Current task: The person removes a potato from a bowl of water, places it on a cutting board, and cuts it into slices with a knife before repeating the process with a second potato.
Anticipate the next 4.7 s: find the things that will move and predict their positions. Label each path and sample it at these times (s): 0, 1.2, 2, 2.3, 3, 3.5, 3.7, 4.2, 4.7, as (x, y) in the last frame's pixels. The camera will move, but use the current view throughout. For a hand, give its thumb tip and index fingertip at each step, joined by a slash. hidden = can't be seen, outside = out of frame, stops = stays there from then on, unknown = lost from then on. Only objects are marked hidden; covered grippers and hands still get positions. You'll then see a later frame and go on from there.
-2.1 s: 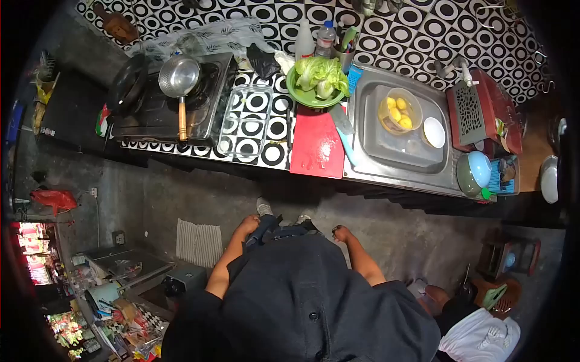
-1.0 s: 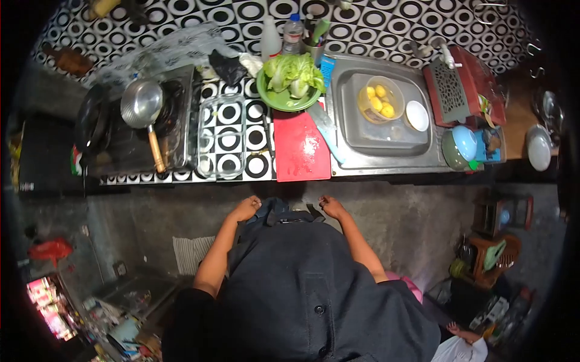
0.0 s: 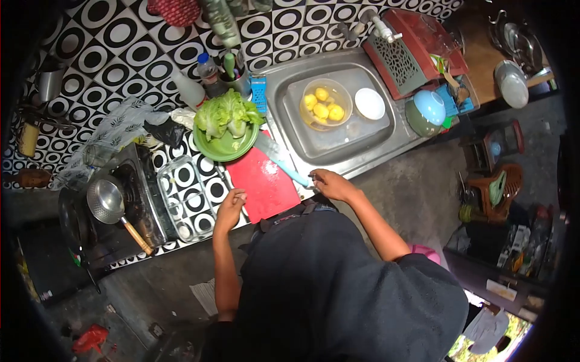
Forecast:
peeled yellow potato: (321, 111) (321, 111) (320, 112) (320, 111) (330, 95) (332, 102) (326, 111) (291, 169) (264, 197)
left hand: (244, 196)/(244, 192) (296, 181)/(286, 175) (298, 180)/(287, 175) (298, 179)/(286, 175) (295, 174)/(287, 169) (306, 153)/(301, 146) (314, 145)/(307, 137) (290, 172)/(286, 166) (262, 192)/(263, 191)
right hand: (316, 184)/(312, 174) (331, 114)/(328, 99) (327, 118)/(320, 103) (327, 118)/(318, 102) (328, 100)/(324, 92) (328, 108)/(327, 97) (324, 119)/(325, 106) (292, 178)/(289, 165) (271, 203)/(264, 185)

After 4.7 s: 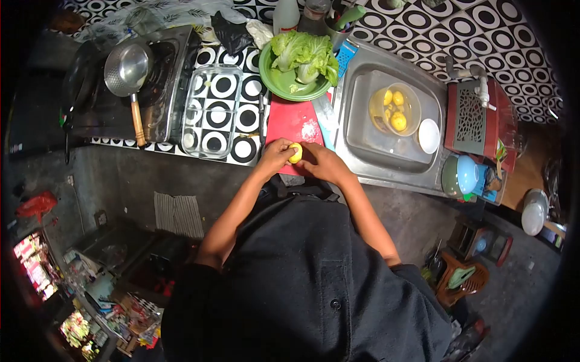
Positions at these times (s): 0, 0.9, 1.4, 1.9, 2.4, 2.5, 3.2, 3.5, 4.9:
peeled yellow potato: (295, 153) (289, 138) (289, 138) (296, 138) (302, 140) (305, 141) stops
knife with light blue handle: (324, 122) (329, 123) (328, 124) (328, 138) (333, 142) (332, 146) (320, 157) (315, 156) (316, 153)
left hand: (296, 148)/(296, 147) (289, 137)/(292, 127) (288, 148)/(292, 129) (296, 148)/(299, 129) (301, 148)/(304, 132) (305, 149)/(307, 133) stops
right hand: (301, 163)/(302, 143) (330, 148)/(340, 138) (326, 151)/(337, 144) (329, 166)/(336, 165) (335, 172)/(340, 154) (334, 176)/(338, 158) (326, 185)/(329, 167) (318, 186)/(323, 169) (315, 195)/(325, 170)

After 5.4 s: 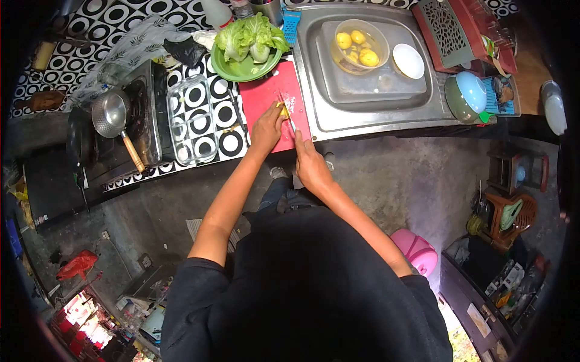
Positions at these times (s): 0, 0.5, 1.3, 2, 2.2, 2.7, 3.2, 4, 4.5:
right hand: (301, 158)/(301, 130) (299, 157)/(299, 131) (298, 155)/(297, 128) (297, 153)/(296, 127) (295, 148)/(294, 123) stops

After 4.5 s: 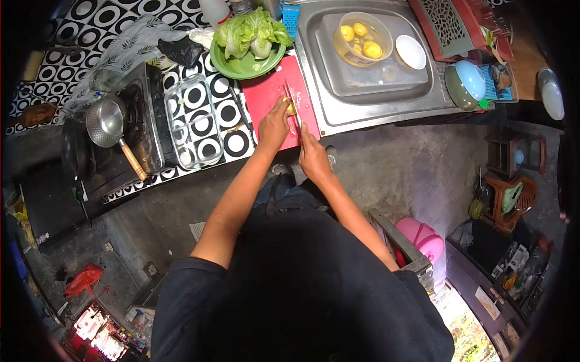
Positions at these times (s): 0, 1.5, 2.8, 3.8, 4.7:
knife with light blue handle: (295, 109) (293, 106) (292, 96) (294, 112) (290, 113)
right hand: (303, 143)/(305, 120) (303, 142)/(303, 120) (298, 125)/(302, 106) (302, 141)/(304, 121) (300, 145)/(301, 124)

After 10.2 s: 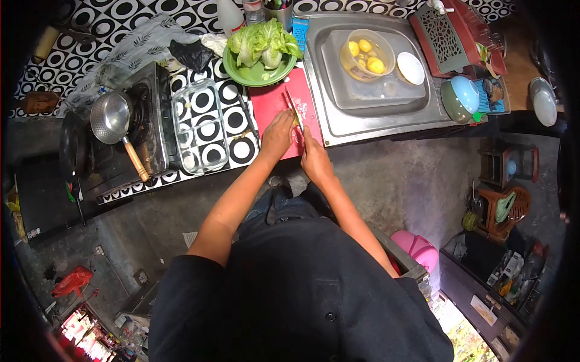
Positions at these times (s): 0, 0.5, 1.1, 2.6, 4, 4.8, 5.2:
right hand: (306, 146)/(308, 125) (308, 149)/(308, 128) (305, 142)/(307, 122) (302, 135)/(304, 117) (304, 143)/(305, 127) stops

